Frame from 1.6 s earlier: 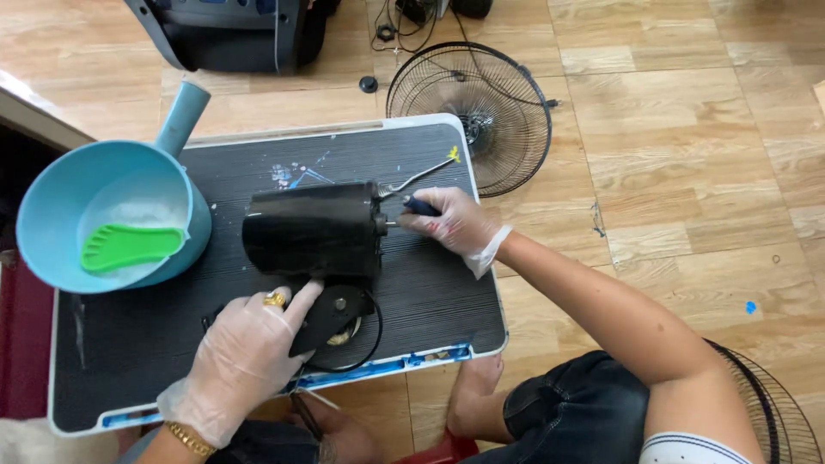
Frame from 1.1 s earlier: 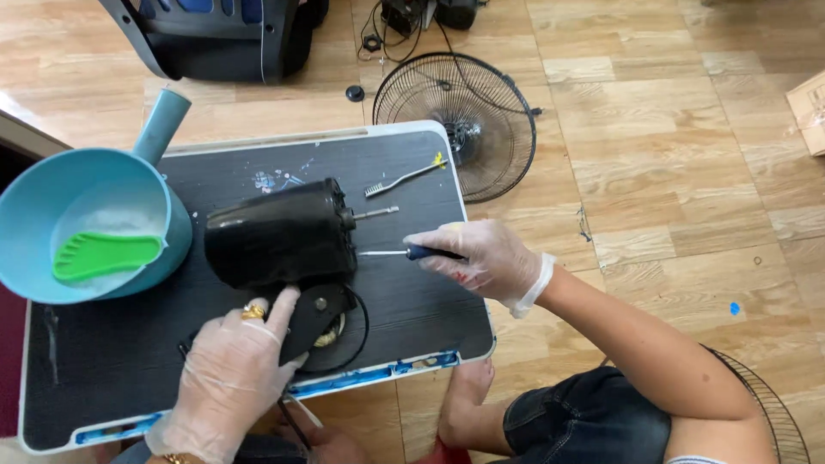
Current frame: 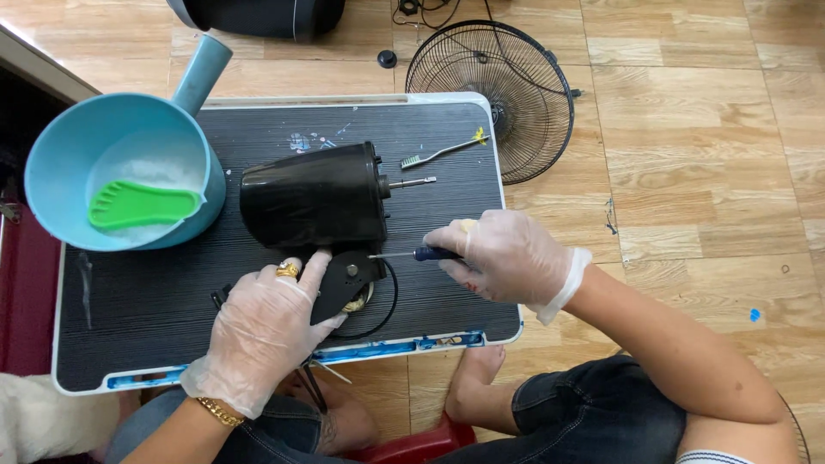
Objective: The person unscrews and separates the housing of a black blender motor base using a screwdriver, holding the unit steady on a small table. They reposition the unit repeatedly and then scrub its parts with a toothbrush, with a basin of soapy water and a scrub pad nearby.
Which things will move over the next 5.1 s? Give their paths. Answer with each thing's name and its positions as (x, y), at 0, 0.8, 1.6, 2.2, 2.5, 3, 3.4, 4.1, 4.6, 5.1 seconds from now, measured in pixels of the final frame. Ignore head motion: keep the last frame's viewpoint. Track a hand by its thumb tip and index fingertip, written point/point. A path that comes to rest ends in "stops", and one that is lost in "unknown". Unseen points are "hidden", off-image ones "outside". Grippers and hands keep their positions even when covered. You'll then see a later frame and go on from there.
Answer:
dark blue-handled screwdriver: (423, 254) (425, 249) (415, 245) stops
white and gray toothbrush: (442, 152) (442, 152) (442, 152) (442, 152) (428, 165) (435, 163) (453, 171) (352, 215) (392, 159) (390, 212)
left hand: (339, 321)/(320, 259) (295, 313)/(291, 261) (290, 315)/(291, 260) (299, 319)/(296, 257) (299, 319)/(298, 256) (320, 318)/(304, 247) (326, 291)/(310, 243) (347, 307)/(313, 211) (335, 313)/(303, 223) (334, 313)/(307, 223)
right hand: (443, 263)/(431, 242) (435, 255)/(433, 237) (426, 250)/(423, 229) (432, 174)/(420, 140) (427, 166)/(416, 155) (439, 167)/(427, 153) (441, 145)/(423, 164) (365, 220)/(382, 212) (399, 176)/(408, 168) (414, 227)/(406, 215)

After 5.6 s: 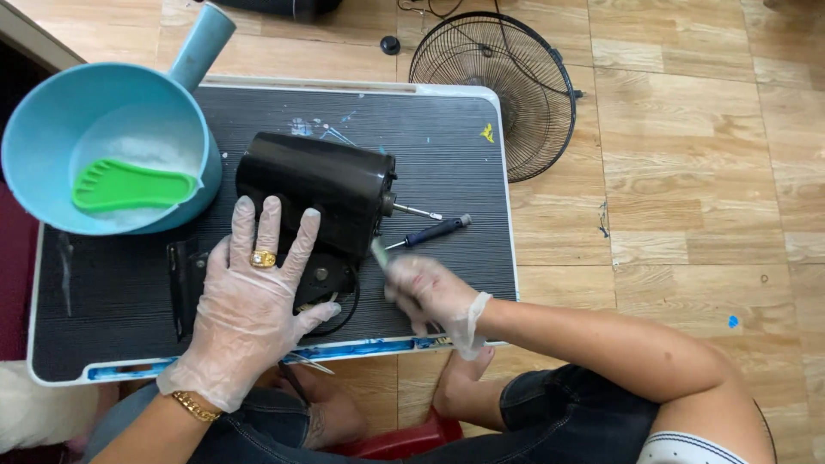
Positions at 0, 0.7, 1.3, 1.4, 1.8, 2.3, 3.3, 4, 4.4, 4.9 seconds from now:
white and gray toothbrush: (385, 263) (391, 265) (381, 279) (383, 266) (388, 272) (386, 280) (411, 265) (413, 269) (404, 280) (418, 261)
right hand: (386, 270)/(391, 300) (398, 266)/(380, 247) (389, 271)/(418, 271) (388, 262)/(416, 263) (389, 259)/(417, 260) (390, 269)/(408, 263) (422, 236)/(440, 243) (405, 250)/(438, 240) (401, 260)/(441, 247) (414, 245)/(450, 234)

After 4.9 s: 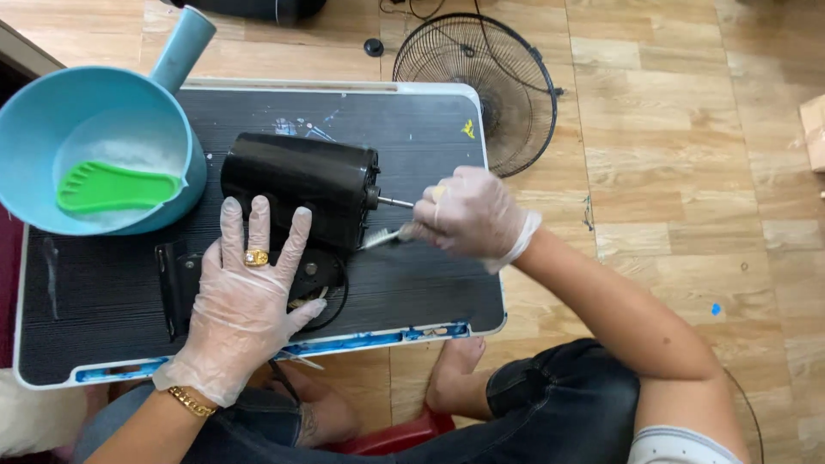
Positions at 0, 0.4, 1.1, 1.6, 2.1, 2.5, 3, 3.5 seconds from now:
white and gray toothbrush: (396, 235) (378, 250) (377, 242) (380, 242) (378, 247) (397, 223) (393, 220) (380, 245)
left hand: (319, 304)/(303, 215) (321, 304)/(305, 216) (321, 303)/(306, 215) (323, 304)/(307, 218) (321, 306)/(306, 218) (322, 307)/(309, 220) (324, 303)/(320, 229) (323, 318)/(306, 249)
right hand: (399, 235)/(434, 224) (380, 248)/(424, 233) (374, 243)/(426, 226) (376, 240)/(433, 220) (382, 245)/(433, 219) (391, 234)/(445, 212) (402, 218)/(442, 205) (389, 236)/(428, 215)

